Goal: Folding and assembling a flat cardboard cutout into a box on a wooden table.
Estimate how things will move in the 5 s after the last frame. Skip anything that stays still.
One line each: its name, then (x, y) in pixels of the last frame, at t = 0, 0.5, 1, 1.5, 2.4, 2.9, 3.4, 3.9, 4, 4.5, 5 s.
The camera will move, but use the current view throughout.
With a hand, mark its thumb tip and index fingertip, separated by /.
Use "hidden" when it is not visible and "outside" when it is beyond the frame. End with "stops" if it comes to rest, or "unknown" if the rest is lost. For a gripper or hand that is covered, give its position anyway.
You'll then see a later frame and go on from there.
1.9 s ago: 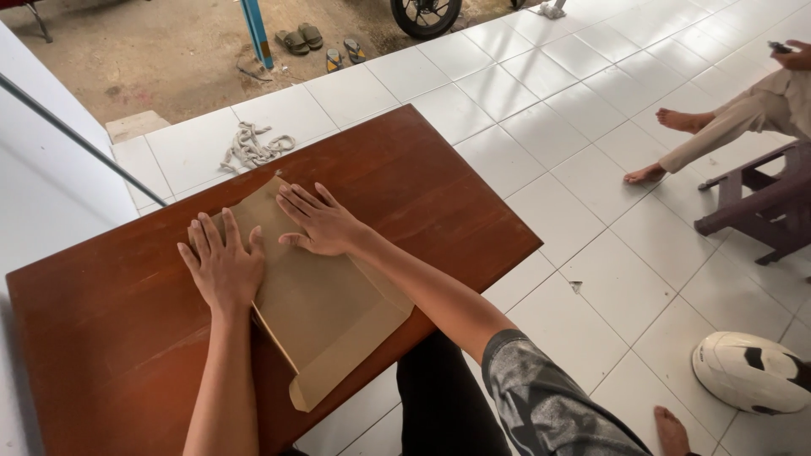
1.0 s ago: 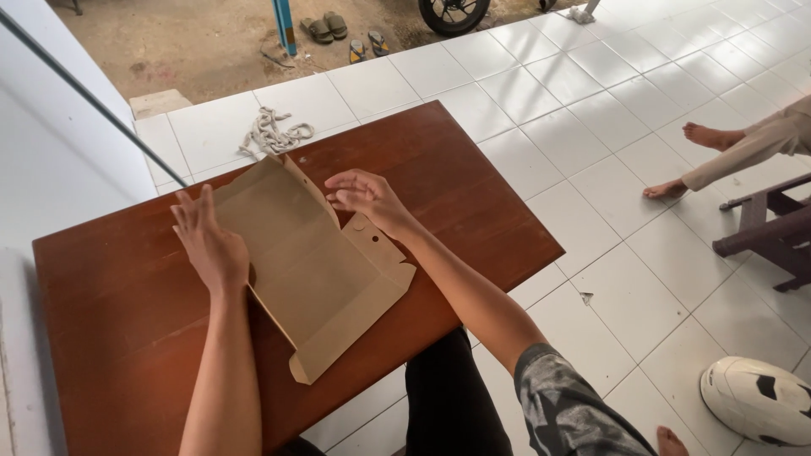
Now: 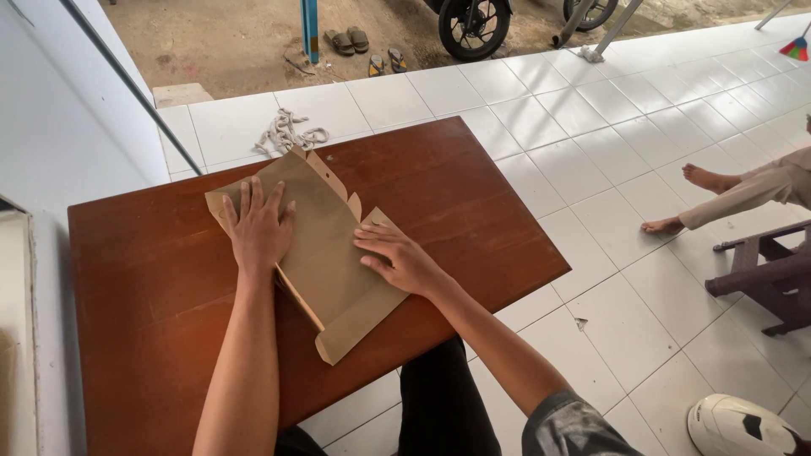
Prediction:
brown cardboard box cutout: (317, 247) (317, 249) (315, 251) (312, 248) (321, 256) (323, 257) (322, 260) (326, 264) (324, 263) (321, 255) (324, 252)
left hand: (293, 202)/(282, 184) (293, 204)/(282, 185) (295, 206)/(284, 186) (295, 206)/(283, 187) (298, 211)/(288, 191) (300, 209)/(290, 190) (246, 216)/(248, 202) (308, 332)/(293, 336) (292, 344)/(290, 346) (307, 333)/(311, 344) (323, 337)/(325, 343)
right hand: (362, 257)/(353, 236) (374, 246)/(380, 212) (370, 250)/(364, 238) (362, 285)/(353, 247) (403, 299)/(418, 268) (384, 343)/(391, 294) (423, 363)/(418, 332) (318, 406)/(320, 351) (315, 385)/(321, 353) (309, 336)/(315, 323) (337, 336)/(328, 323)

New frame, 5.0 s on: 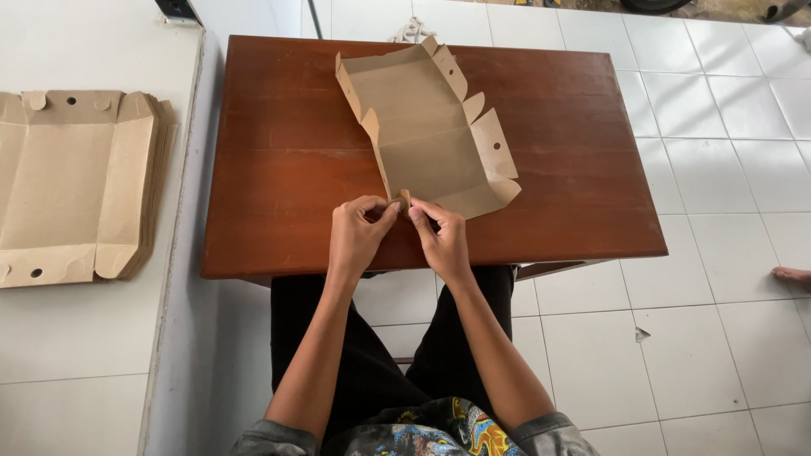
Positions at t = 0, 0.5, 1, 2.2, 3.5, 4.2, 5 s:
brown cardboard box cutout: (423, 129) (418, 131) (415, 131) (381, 147) (396, 153) (414, 162) (429, 138)
left hand: (397, 206)/(396, 213) (399, 212)/(398, 221) (412, 206)/(393, 206) (422, 224)/(420, 218) (422, 233)/(435, 220) (405, 253)/(402, 242) (369, 196)/(365, 160)
right hand: (409, 208)/(405, 197) (409, 210)/(404, 198) (394, 220)/(390, 196) (429, 221)/(440, 191) (428, 232)/(447, 215) (471, 226)/(482, 204) (375, 124)/(375, 127)

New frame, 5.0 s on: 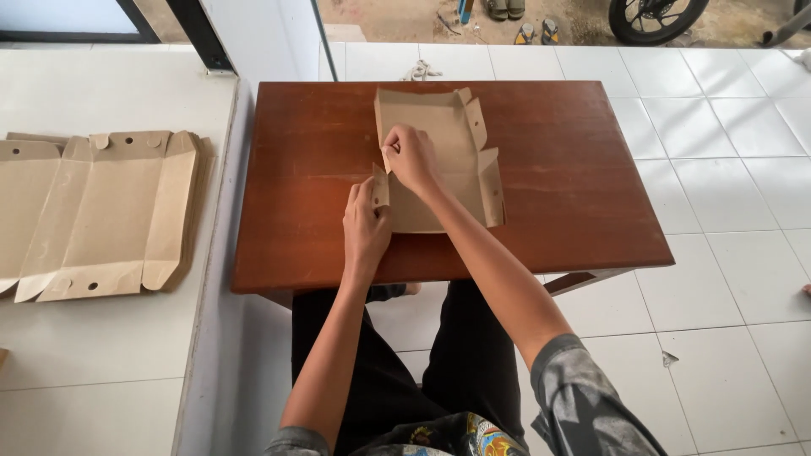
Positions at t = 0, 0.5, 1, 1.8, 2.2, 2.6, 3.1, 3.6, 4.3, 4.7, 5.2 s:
brown cardboard box cutout: (435, 161) (449, 170) (450, 170) (460, 174) (443, 155) (440, 149) (402, 157) (419, 71) (379, 79) (382, 92) (381, 104)
left hand: (382, 214)/(378, 182) (376, 171)/(381, 177) (382, 173)/(382, 176) (402, 183)/(393, 188) (395, 179)/(382, 157) (409, 195)/(395, 171) (331, 156)/(348, 168) (449, 93)/(433, 94) (421, 75)/(427, 76) (432, 106)/(435, 104) (443, 110)/(442, 104)
right hand: (386, 151)/(386, 154) (389, 177)/(392, 167) (387, 182)/(393, 167) (395, 181)/(393, 175) (391, 178)/(388, 177) (387, 174)/(405, 190) (453, 185)/(475, 154) (466, 119)/(471, 77) (448, 126)/(450, 93) (454, 119)/(458, 114) (454, 114)/(474, 100)

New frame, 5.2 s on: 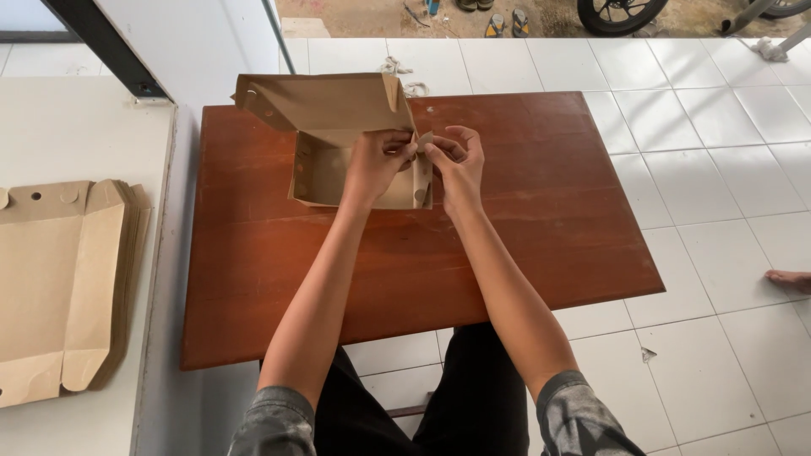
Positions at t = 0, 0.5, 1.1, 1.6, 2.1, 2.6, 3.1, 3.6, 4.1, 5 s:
brown cardboard box cutout: (345, 137) (353, 161) (349, 157) (355, 155) (395, 121) (381, 136) (367, 125) (366, 130) (361, 131) (383, 119)
left hand: (415, 144)/(414, 135) (413, 153)/(409, 141) (403, 169)/(401, 144) (415, 165)/(418, 146) (432, 165)/(427, 123) (424, 134)/(416, 127) (418, 135)/(411, 126) (425, 147)/(419, 151) (425, 153)/(409, 147) (444, 151)/(441, 142)
right hand: (427, 145)/(449, 129) (426, 149)/(440, 145) (410, 156)/(427, 152) (414, 158)/(430, 145) (446, 140)/(450, 149) (434, 152)/(446, 112) (425, 151)/(433, 145) (430, 150)/(430, 149) (420, 156)/(422, 156) (431, 148)/(456, 121)

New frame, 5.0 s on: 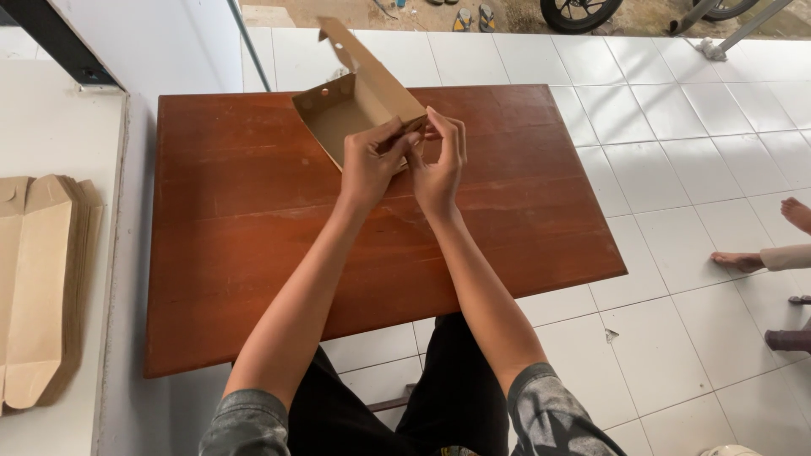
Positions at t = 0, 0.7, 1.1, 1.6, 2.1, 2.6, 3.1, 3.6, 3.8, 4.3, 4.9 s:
brown cardboard box cutout: (357, 104) (404, 125) (414, 145) (400, 143) (431, 149) (432, 149) (438, 140) (434, 140) (434, 140) (433, 142) (407, 123)
left hand: (420, 136)/(416, 128) (344, 94)/(293, 53) (346, 100)/(348, 87) (324, 93)/(327, 92) (372, 107)/(374, 105) (375, 111)/(379, 110) (390, 122)/(387, 123) (380, 114)/(386, 116) (380, 112)/(386, 116) (391, 127)/(386, 122) (382, 119)/(363, 84)
right hand: (407, 134)/(430, 107) (483, 119)/(490, 99) (465, 130)/(496, 115) (382, 104)/(373, 84) (401, 110)/(401, 106) (405, 120)/(392, 124) (396, 114)/(394, 115) (397, 121)/(396, 131) (391, 113)/(390, 125) (394, 116)/(391, 125) (386, 134)/(374, 138)

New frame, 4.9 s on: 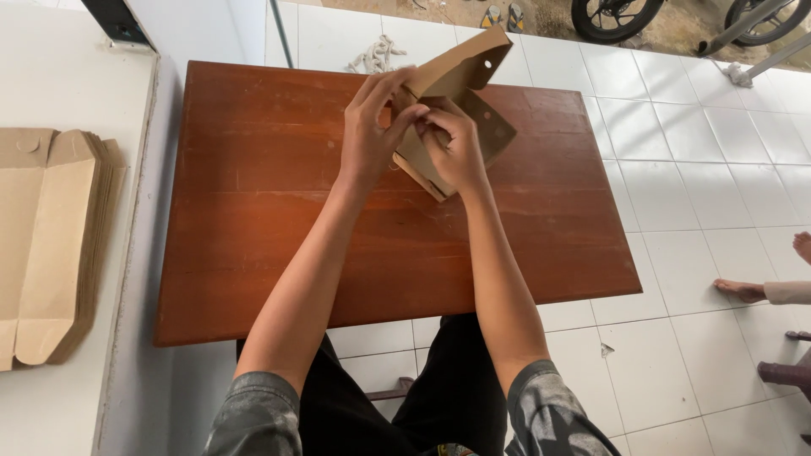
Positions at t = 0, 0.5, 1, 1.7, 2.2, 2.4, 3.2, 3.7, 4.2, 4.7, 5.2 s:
brown cardboard box cutout: (450, 114) (424, 98) (437, 114) (445, 117) (459, 128) (459, 128) (459, 119) (455, 143) (464, 134) stops
left hand: (427, 107)/(413, 69) (365, 105)/(345, 50) (385, 96)/(386, 81) (409, 108)/(421, 93) (415, 119)/(430, 106) (412, 117)/(427, 104) (462, 136)/(433, 106) (439, 130)/(429, 112) (449, 140)/(439, 113) (462, 151)/(454, 122) (464, 150)/(452, 124)
right hand: (425, 124)/(413, 126) (527, 123)/(531, 82) (471, 116)/(483, 97) (474, 113)/(501, 73) (501, 108)/(522, 103) (503, 110)/(520, 105) (488, 100)/(521, 73) (503, 119)/(516, 91) (500, 117)/(508, 110) (504, 121)/(504, 98) (501, 126)/(496, 104)

